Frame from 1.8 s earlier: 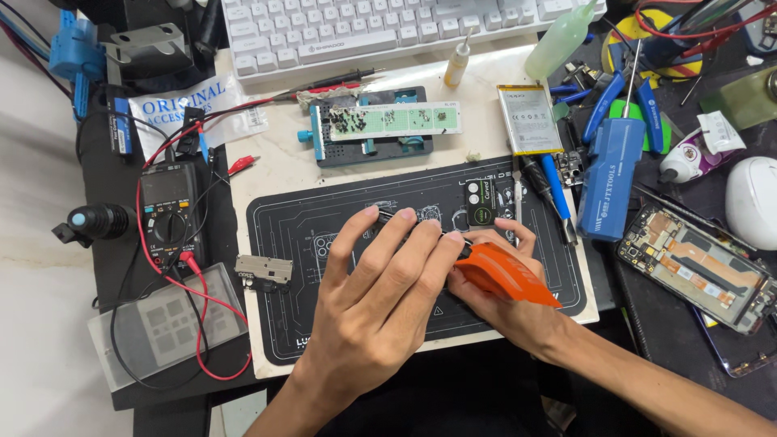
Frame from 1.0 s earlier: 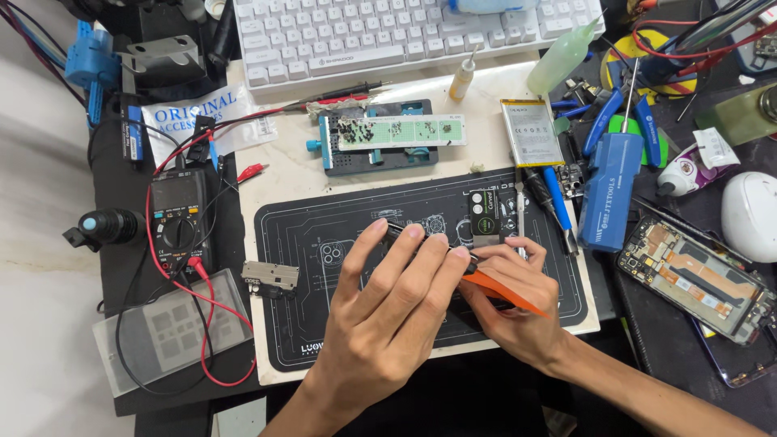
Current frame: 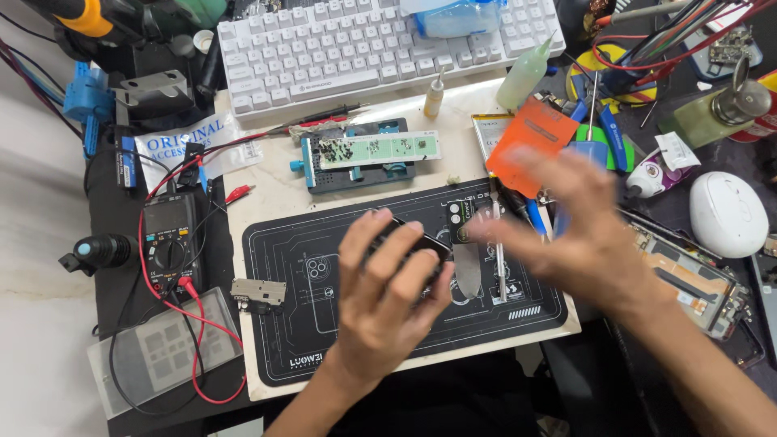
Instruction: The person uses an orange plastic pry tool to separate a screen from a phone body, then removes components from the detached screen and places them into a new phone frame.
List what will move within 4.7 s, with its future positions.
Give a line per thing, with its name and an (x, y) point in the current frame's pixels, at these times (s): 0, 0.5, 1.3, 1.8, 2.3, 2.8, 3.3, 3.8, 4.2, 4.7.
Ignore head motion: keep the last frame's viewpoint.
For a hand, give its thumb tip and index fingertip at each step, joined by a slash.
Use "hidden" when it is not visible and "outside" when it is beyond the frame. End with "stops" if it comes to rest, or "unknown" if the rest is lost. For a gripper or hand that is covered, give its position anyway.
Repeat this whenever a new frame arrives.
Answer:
phone screen with orange flex cable: (415, 240) (378, 264) (396, 194) stops
phone body frame: (418, 238) (345, 272) (362, 204) (359, 204) (356, 202) (358, 201) (361, 202) (360, 203) (354, 200) (365, 216)
left hand: (454, 266)/(435, 252) (382, 185)/(401, 179) (402, 246)/(400, 153) (404, 248)/(399, 165) (404, 253)/(400, 167) (402, 250)/(395, 163) (405, 253)/(397, 167) (403, 251)/(394, 164) (397, 248)/(394, 171) (389, 256)/(390, 193)
right hand: (485, 226)/(489, 184) (427, 252)/(387, 207) (429, 248)/(431, 168) (427, 257)/(427, 183) (428, 257)/(422, 183) (430, 259)/(426, 185) (430, 260)/(428, 188) (430, 259)/(431, 190) (423, 263)/(429, 184) (425, 267)/(430, 180)

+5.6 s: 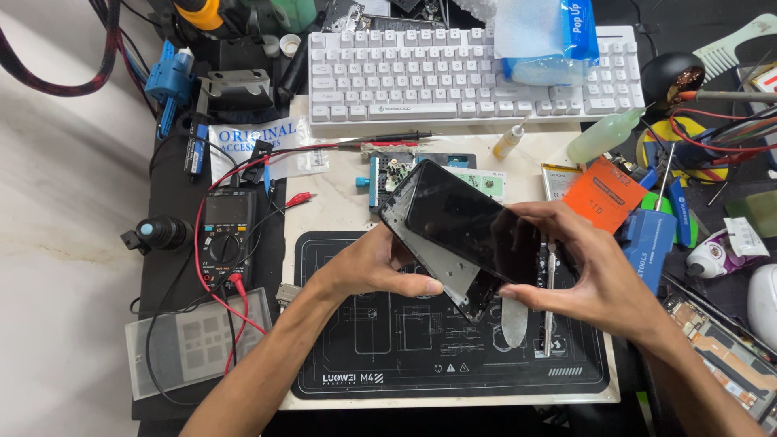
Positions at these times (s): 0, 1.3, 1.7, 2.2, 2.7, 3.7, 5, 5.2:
phone screen with orange flex cable: (474, 223) (582, 194) (470, 247) (441, 271) (451, 278) (461, 290) (466, 301) (476, 306)
phone body frame: (437, 255) (457, 235) (435, 291) (464, 258) stops
left hand: (431, 290)/(449, 220) (435, 292)/(431, 211) (436, 329)/(450, 262) (447, 259)/(453, 252) (444, 285)/(432, 269) (447, 302)/(443, 288) (462, 311)/(457, 289) (467, 322)/(477, 296)
right hand: (507, 296)/(512, 211) (658, 267)/(548, 220) (509, 296)/(484, 251) (483, 323)/(481, 288) (532, 277)/(520, 256) (508, 308)/(513, 287) (528, 284)/(516, 259) (509, 303)/(501, 279)

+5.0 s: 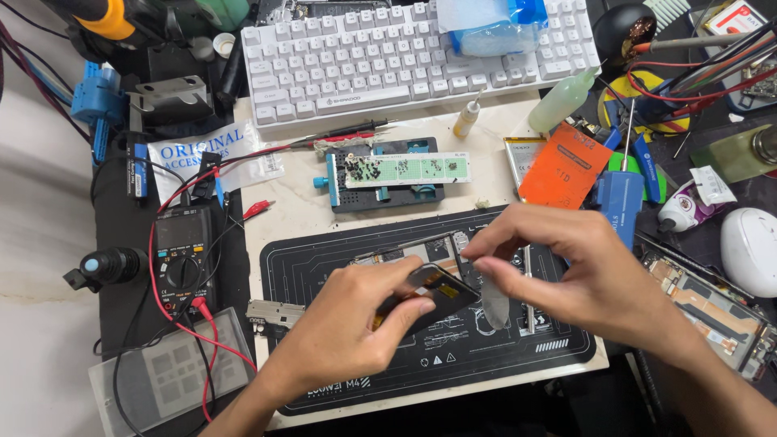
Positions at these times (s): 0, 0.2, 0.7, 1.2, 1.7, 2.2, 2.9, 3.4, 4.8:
phone screen with orange flex cable: (431, 296) (440, 302) (443, 307) (438, 305) (439, 312) (444, 337) (443, 317) (449, 315) (374, 215)
left hand: (428, 308)/(422, 285) (432, 319)/(441, 291) (429, 326)/(430, 305) (432, 321)/(430, 303) (447, 336)/(459, 302) (449, 345)/(463, 309) (444, 329)/(433, 318) (445, 328)/(433, 316) (395, 231)/(405, 218)
right hand: (489, 272)/(475, 248) (472, 294)/(462, 270) (467, 303)/(466, 282) (451, 304)/(471, 282) (469, 298)/(484, 281) (498, 269)/(489, 255) (477, 315)/(485, 291) (508, 260)/(520, 249) (436, 289)/(429, 243)

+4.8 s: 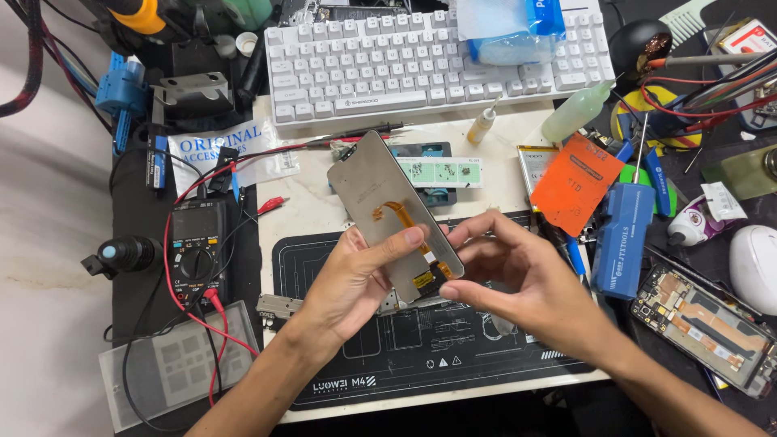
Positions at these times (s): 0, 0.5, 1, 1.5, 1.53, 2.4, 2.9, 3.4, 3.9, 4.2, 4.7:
phone screen with orange flex cable: (393, 218) (386, 215) (383, 221) (389, 239) (387, 242) (398, 245) (389, 241) (380, 234) (378, 248) (386, 262) (392, 252)
left hand: (413, 235)/(423, 223) (411, 239)/(423, 228) (422, 248)/(432, 238) (437, 261)/(441, 251) (436, 262)/(439, 249) (415, 251)/(430, 242) (407, 248)/(422, 236) (410, 250)/(422, 236) (428, 263)/(434, 249) (439, 273)/(443, 263) (445, 278)/(447, 267)
right hand: (453, 294)/(447, 248) (481, 280)/(471, 274) (476, 274)/(479, 274) (470, 277)/(491, 266) (470, 275)/(491, 264) (496, 263)/(501, 266) (499, 258)/(505, 278) (477, 274)/(475, 275) (475, 282)/(490, 278) (471, 282)/(493, 270) (474, 301)/(489, 277)

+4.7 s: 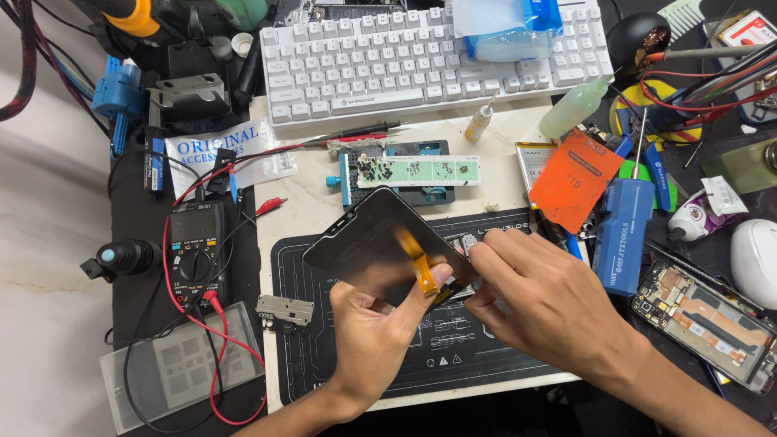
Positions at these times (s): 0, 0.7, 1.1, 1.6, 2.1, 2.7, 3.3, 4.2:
phone screen with orange flex cable: (388, 250) (380, 230) (372, 225) (369, 227) (388, 248) (382, 227) (393, 230) (445, 292)
left hand: (443, 276)/(445, 265) (411, 246)/(424, 231) (407, 243)/(419, 229) (416, 253)/(426, 243) (435, 271)/(440, 257) (416, 253)/(429, 239) (424, 264)/(435, 256) (461, 313)/(471, 291)
right hand: (472, 298)/(487, 274) (528, 230)/(543, 223) (490, 264)/(480, 241) (477, 273)/(472, 269) (463, 285)/(487, 272) (515, 251)/(524, 240) (503, 267)/(492, 253) (508, 306)/(505, 279)

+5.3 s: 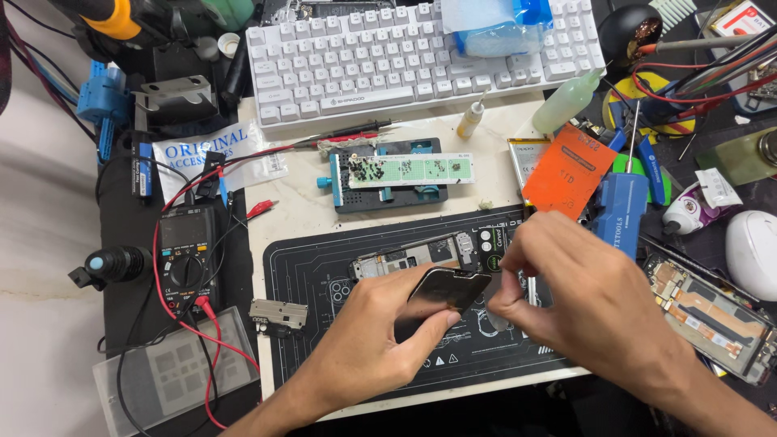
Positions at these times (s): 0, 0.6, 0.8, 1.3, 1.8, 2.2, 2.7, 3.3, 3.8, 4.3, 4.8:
phone screen with orange flex cable: (439, 303) (428, 334) (431, 330) (430, 333) (445, 323) (445, 312) (431, 329) (424, 333) (402, 309) (402, 305) (414, 288)
left hand: (451, 322)/(463, 276) (449, 339)/(446, 325) (453, 336)/(454, 318) (452, 347)/(458, 319) (451, 350)/(458, 326) (450, 342)/(462, 298) (464, 329)/(464, 308) (443, 320)/(449, 305) (418, 263)/(430, 248) (414, 258)/(427, 241) (421, 264)/(431, 243)
right hand: (499, 286)/(523, 266) (519, 296)/(506, 271) (506, 300)/(498, 277) (512, 305)/(496, 293) (507, 327)/(498, 305) (490, 326)/(507, 300) (497, 295)/(514, 275) (528, 251)/(537, 249) (517, 240)/(502, 215) (522, 227)/(509, 207) (478, 266)/(470, 257)

